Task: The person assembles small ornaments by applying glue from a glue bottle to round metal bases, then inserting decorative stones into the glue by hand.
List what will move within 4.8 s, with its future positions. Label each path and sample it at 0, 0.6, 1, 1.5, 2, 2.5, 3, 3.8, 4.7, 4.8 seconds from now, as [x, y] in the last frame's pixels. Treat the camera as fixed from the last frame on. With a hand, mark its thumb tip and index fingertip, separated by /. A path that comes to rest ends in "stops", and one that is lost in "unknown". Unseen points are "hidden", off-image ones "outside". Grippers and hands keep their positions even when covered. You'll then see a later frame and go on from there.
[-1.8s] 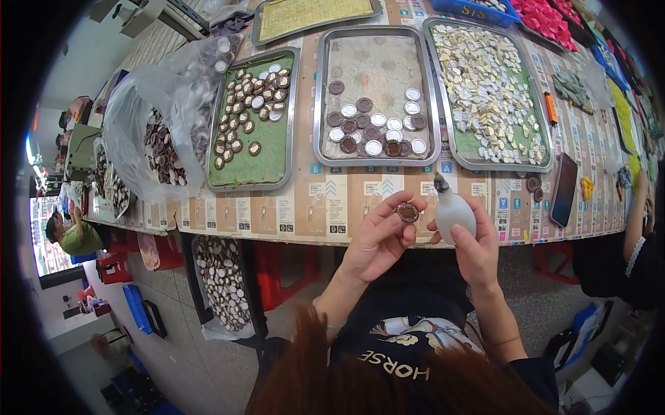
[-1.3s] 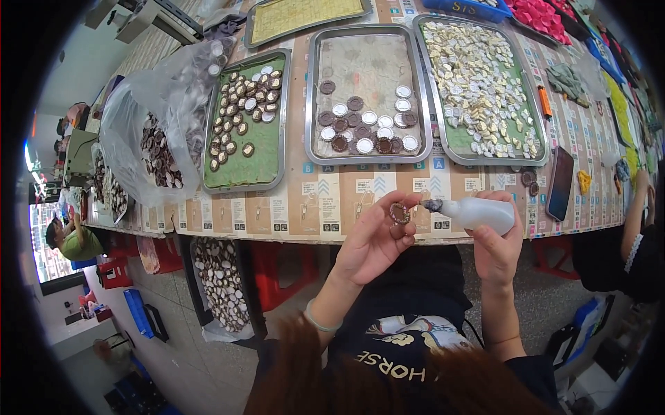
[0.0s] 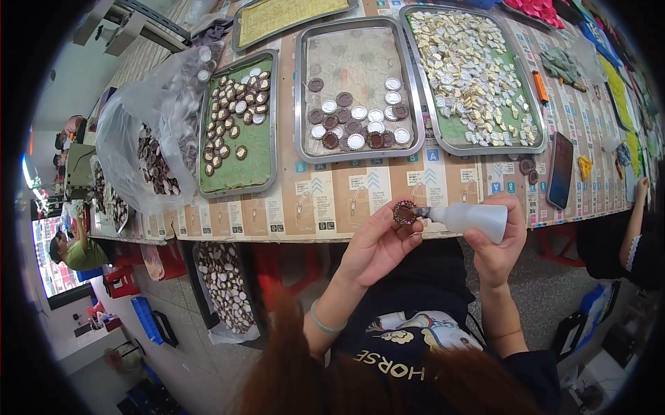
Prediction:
translucent white glue bottle: [470, 220] [474, 221] [436, 172] [418, 174] stops
round brown metal base: [404, 213] [400, 210] [386, 200] [368, 202] [390, 212] [408, 206] [419, 215] [421, 216] [424, 222] [426, 223]
small gold decorative stone: hidden hidden hidden hidden [456, 109] [435, 203] [424, 214] [422, 215] [423, 220] [425, 221]
left hand: [385, 211]/[408, 198] [385, 211]/[401, 196] [380, 210]/[380, 185] [364, 224]/[355, 193] [373, 221]/[385, 193] [392, 210]/[409, 192] [406, 218]/[418, 203] [410, 220]/[421, 203] [413, 220]/[420, 211] [410, 219]/[411, 213]
right hand: [462, 235]/[486, 207] [467, 233]/[490, 208] [436, 184]/[447, 161] [446, 171]/[459, 148] [463, 111]/[460, 104] [443, 203]/[440, 196] [435, 222]/[433, 212] [433, 231]/[428, 217] [431, 234]/[435, 197] [435, 229]/[431, 200]

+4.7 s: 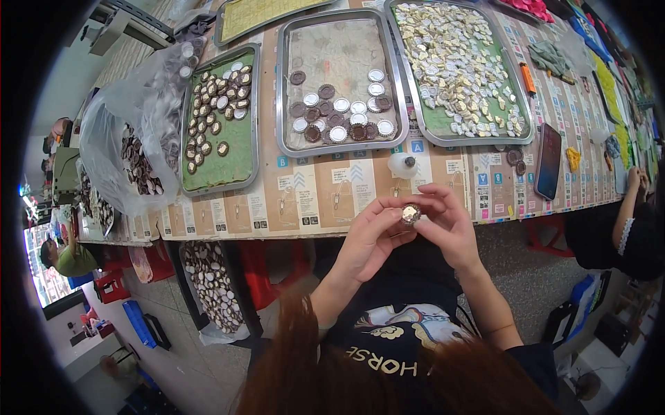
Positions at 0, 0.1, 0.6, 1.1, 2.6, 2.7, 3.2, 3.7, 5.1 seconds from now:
translucent white glue bottle: [403, 165] [403, 165] [403, 165] [413, 177] [442, 204] [442, 204] [442, 206] [410, 166] [402, 167]
round brown metal base: [410, 215] [412, 216] [214, 159] hidden hidden hidden hidden hidden hidden
round brown metal base: [313, 133] [313, 133] [313, 133] [312, 135] [381, 195] [381, 196] [376, 198] [357, 186] [397, 203]
small gold decorative stone: [409, 213] [411, 214] [214, 159] hidden hidden hidden hidden hidden hidden
left hand: [399, 212]/[405, 203] [396, 212]/[397, 205] [225, 151]/[221, 146] [330, 141]/[325, 135] [359, 192]/[385, 182] [360, 191]/[385, 182] [359, 195]/[373, 185] [360, 203]/[353, 173] [385, 207]/[400, 190]
right hand: [417, 226]/[421, 189] [422, 221]/[417, 192] [414, 192]/[424, 161] [412, 189]/[412, 164] [436, 216]/[458, 195] [436, 216]/[458, 195] [437, 217]/[459, 194] [407, 180]/[419, 152] [430, 198]/[428, 191]

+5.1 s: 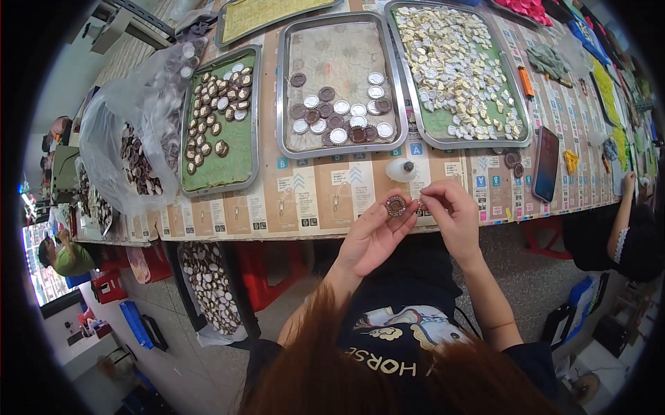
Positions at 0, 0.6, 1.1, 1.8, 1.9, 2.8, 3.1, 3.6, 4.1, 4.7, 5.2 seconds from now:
translucent white glue bottle: [401, 170] [401, 170] [401, 170] [401, 170] [401, 170] [401, 170] [401, 170] [401, 170] [401, 170] [401, 170] [420, 180]
round brown metal base: [395, 205] [401, 213] [400, 215] [406, 219] [405, 218] [411, 218] [411, 218] [414, 218] [409, 217] [226, 150] [226, 150]
small gold decorative stone: [420, 200] [402, 212] [400, 213] [404, 218] [403, 217] [411, 220] [411, 221] [414, 216] [408, 214] [226, 148] [226, 148]
left hand: [383, 210]/[398, 192] [389, 213]/[404, 199] [390, 213]/[401, 200] [399, 219]/[414, 203] [399, 218]/[413, 202] [404, 225]/[397, 206] [405, 226]/[395, 209] [402, 216]/[404, 205] [391, 211]/[397, 202] [290, 124]/[286, 120] [365, 155]/[368, 150]
right hand: [427, 200]/[425, 193] [413, 221]/[409, 210] [412, 228]/[407, 215] [408, 235]/[415, 191] [409, 233]/[416, 190] [421, 225]/[423, 196] [420, 226]/[425, 200] [425, 216]/[422, 200] [421, 215]/[413, 200] [403, 184]/[411, 157] [415, 188]/[413, 157]

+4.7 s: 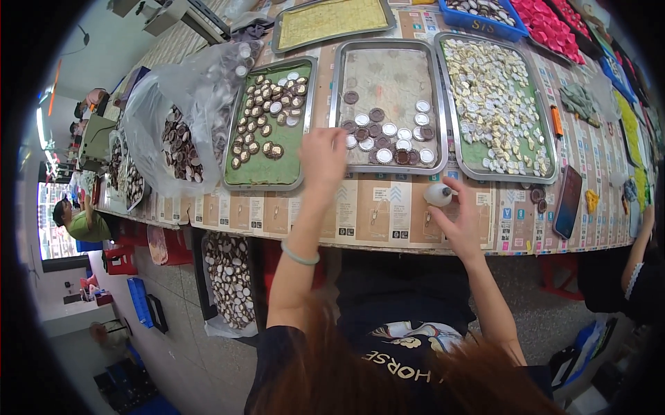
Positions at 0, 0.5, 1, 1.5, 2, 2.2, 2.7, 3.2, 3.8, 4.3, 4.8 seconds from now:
translucent white glue bottle: [439, 194] [456, 205] [473, 217] [478, 233] [473, 230] [474, 231] [476, 231] [487, 213] [438, 193] stops
round brown metal base: hidden [401, 168] [416, 210] [415, 212] [417, 213] [417, 213] [417, 213] [406, 204] [369, 218] [425, 225] [430, 221]
left hand: [341, 137]/[338, 133] [409, 176]/[412, 172] [402, 207]/[418, 193] [397, 209]/[417, 197] [399, 209]/[418, 200] [399, 209]/[417, 200] [398, 210]/[417, 201] [398, 210]/[404, 193] [359, 233]/[360, 200] [410, 231]/[422, 210] [420, 226]/[429, 210]
right hand: [439, 208]/[449, 183] [451, 212]/[451, 183] [469, 231]/[478, 202] [467, 245]/[491, 225] [462, 243]/[485, 225] [462, 244]/[486, 226] [462, 243]/[485, 227] [478, 221]/[493, 206] [472, 181]/[483, 169] [492, 163]/[495, 160] [456, 222]/[454, 217]

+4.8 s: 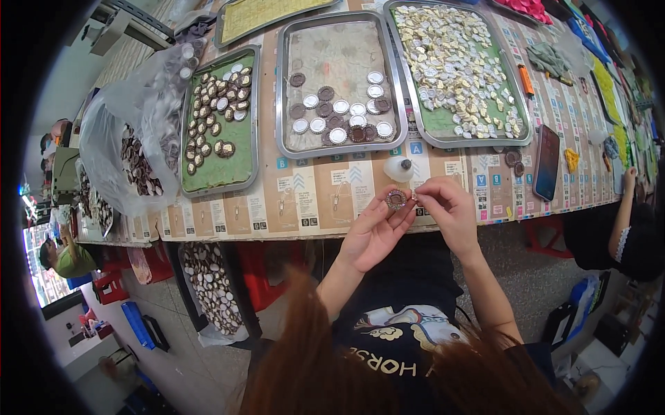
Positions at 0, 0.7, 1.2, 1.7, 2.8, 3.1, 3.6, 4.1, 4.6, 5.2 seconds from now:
translucent white glue bottle: [399, 168] [399, 168] [399, 168] [399, 168] [399, 168] [399, 168] [402, 169] [423, 175] [428, 185] [444, 206]
round brown metal base: [395, 199] [401, 206] [403, 212] [404, 218] [414, 219] [408, 217] [302, 171] [228, 140] stops
round brown metal base: [356, 134] [356, 134] [356, 134] [356, 134] [356, 134] [356, 134] [356, 134] [368, 147] [380, 196] [374, 192]
small gold decorative stone: [415, 195] [401, 204] [402, 211] [402, 217] [414, 218] [409, 217] [303, 170] [228, 139] stops
left hand: [384, 206]/[393, 187] [390, 210]/[399, 194] [396, 211]/[403, 200] [397, 216]/[401, 205] [397, 219]/[395, 205] [399, 222]/[399, 210] [263, 137]/[252, 127] [381, 156]/[375, 149] [366, 190]/[378, 178] [355, 191]/[374, 175]
right hand: [424, 197]/[422, 192] [418, 214]/[410, 204] [409, 226]/[410, 195] unknown

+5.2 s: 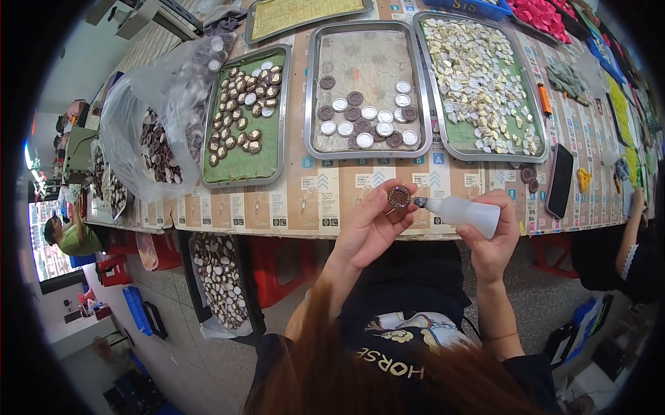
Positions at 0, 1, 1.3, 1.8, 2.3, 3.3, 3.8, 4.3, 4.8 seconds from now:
translucent white glue bottle: [464, 214] [461, 212] [463, 187] [424, 172] stops
round brown metal base: [398, 197] [398, 198] [385, 195] [383, 191] [396, 201] [417, 208] [421, 211] [425, 211] [423, 218]
small gold decorative stone: hidden hidden hidden hidden [467, 116] [434, 204] [423, 210] [424, 209] [420, 217]
left hand: [379, 194]/[398, 181] [379, 193]/[397, 186] [375, 193]/[383, 184] [377, 208]/[377, 179] [380, 212]/[384, 184] [402, 209]/[413, 194] [407, 212]/[418, 199] [409, 211]/[420, 197] [415, 217]/[425, 205]
right hand: [453, 229]/[477, 206] [451, 226]/[475, 207] [456, 200]/[470, 182] [448, 169]/[456, 148] [470, 122]/[470, 117] [442, 209]/[439, 201] [437, 217]/[433, 208] [433, 223]/[428, 208] [426, 230]/[433, 195]

